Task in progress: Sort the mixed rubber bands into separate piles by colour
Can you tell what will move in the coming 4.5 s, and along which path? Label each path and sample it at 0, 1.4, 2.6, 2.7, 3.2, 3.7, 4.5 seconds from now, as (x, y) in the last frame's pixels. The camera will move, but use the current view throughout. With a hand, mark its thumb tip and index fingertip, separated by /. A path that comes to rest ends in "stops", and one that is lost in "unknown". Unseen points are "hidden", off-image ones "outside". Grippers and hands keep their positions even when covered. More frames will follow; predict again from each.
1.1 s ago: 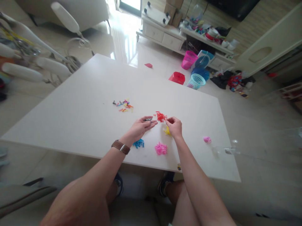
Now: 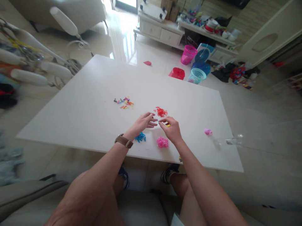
yellow rubber band: hidden hidden hidden (130, 109) (134, 109) (156, 120) (156, 122)
left hand: (154, 115)/(155, 116) (127, 112)/(128, 108) (130, 116)/(131, 111) (130, 115)/(131, 111) (136, 109)/(134, 109) (157, 120)/(152, 119) (157, 121)/(154, 119)
right hand: (159, 123)/(158, 123) (151, 134)/(147, 132) (150, 135)/(148, 135) (151, 134)/(149, 134) (154, 130)/(152, 130) (158, 119)/(156, 117) (157, 122)/(157, 123)

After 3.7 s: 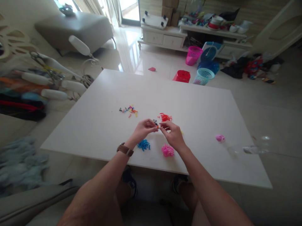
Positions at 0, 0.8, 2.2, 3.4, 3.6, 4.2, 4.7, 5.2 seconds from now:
yellow rubber band: (159, 128) (159, 130) (158, 129) (180, 126) hidden hidden hidden hidden
left hand: (160, 128)/(154, 126) (160, 130)/(156, 127) (158, 130)/(155, 127) (134, 118)/(134, 117) (126, 118)/(125, 116) (138, 118)/(139, 115) (137, 119)/(138, 117) (141, 116)/(136, 116)
right hand: (161, 127)/(158, 125) (160, 129)/(160, 130) (157, 130)/(158, 129) (181, 129)/(179, 126) (181, 128)/(179, 126) (182, 128)/(181, 129) (182, 128)/(181, 130) (178, 128)/(176, 129)

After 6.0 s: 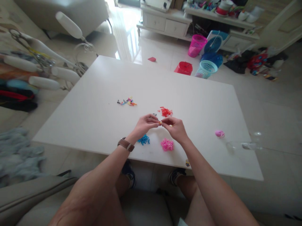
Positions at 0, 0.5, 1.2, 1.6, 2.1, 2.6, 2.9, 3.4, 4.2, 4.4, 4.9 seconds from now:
bunch of black and blue rubber bands: (119, 102) (119, 102) (119, 102) (119, 102) (119, 102) (119, 102) (119, 102) (119, 102) (118, 103) (119, 103) (140, 109)
left hand: (160, 125)/(157, 120) (159, 122)/(155, 119) (161, 126)/(158, 122) (163, 128)/(160, 124) (160, 123)/(157, 121) (161, 125)/(158, 122) (162, 126)/(160, 123) (132, 113)/(132, 109) (125, 111)/(124, 104) (121, 106)/(121, 104) (138, 109)/(135, 107)
right hand: (161, 123)/(160, 123) (181, 120)/(181, 120) (170, 124)/(169, 123) (169, 123)/(168, 124) (183, 128)/(182, 127) (170, 126)/(169, 126) (163, 126)/(161, 126) (169, 113)/(169, 113) (179, 120)/(178, 117) (180, 119)/(180, 117) (170, 120)/(169, 120)

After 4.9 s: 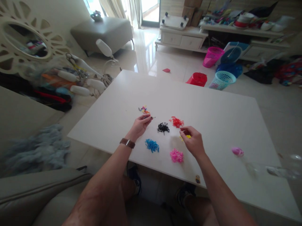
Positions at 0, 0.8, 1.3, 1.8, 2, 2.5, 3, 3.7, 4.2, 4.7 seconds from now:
bunch of black and blue rubber bands: (153, 118) (167, 127) (169, 128) (154, 125) (152, 125) (158, 128) (169, 130) (161, 125) hidden hidden
left hand: (151, 117)/(149, 116) (165, 127)/(164, 126) (165, 128)/(166, 127) (154, 122)/(156, 119) (152, 121)/(156, 119) (158, 125)/(164, 123) (165, 132)/(169, 127) (162, 124)/(159, 125) (162, 124)/(162, 125) (141, 129)/(140, 127)
right hand: (180, 131)/(180, 130) (170, 128)/(170, 128) (171, 129)/(169, 128) (166, 128)/(165, 128) (164, 126)/(162, 126) (161, 129)/(160, 128) (171, 130)/(170, 131) (175, 122)/(177, 123) (167, 135)/(166, 136) (158, 150)/(155, 150)

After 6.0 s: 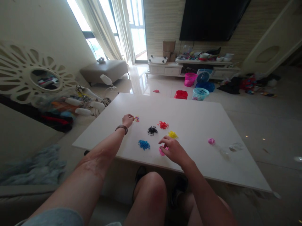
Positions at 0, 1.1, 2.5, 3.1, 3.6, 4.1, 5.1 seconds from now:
small clump of yellow and red rubber bands: (134, 119) (132, 124) (160, 131) (153, 125) (156, 125) (159, 129) hidden
left hand: (135, 118)/(134, 118) (134, 121)/(131, 121) (163, 133)/(159, 133) (154, 125)/(153, 126) (158, 125)/(157, 127) (161, 130)/(160, 132) (149, 122)/(151, 121)
right hand: (161, 148)/(158, 147) (173, 139)/(170, 139) (160, 132)/(162, 130) (178, 133)/(177, 132) (174, 130)/(174, 131) (158, 130)/(160, 130) unknown

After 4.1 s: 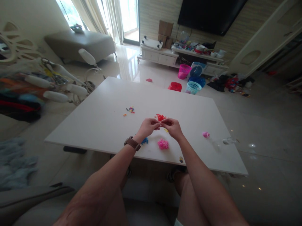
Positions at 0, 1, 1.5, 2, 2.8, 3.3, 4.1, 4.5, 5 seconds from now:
bunch of pink, yellow and blue rubber bands: (132, 110) (132, 110) (133, 107) (134, 105) (157, 125) (161, 125) (159, 126) (161, 125) (164, 123)
left hand: (162, 123)/(161, 125) (150, 115)/(152, 113) unknown

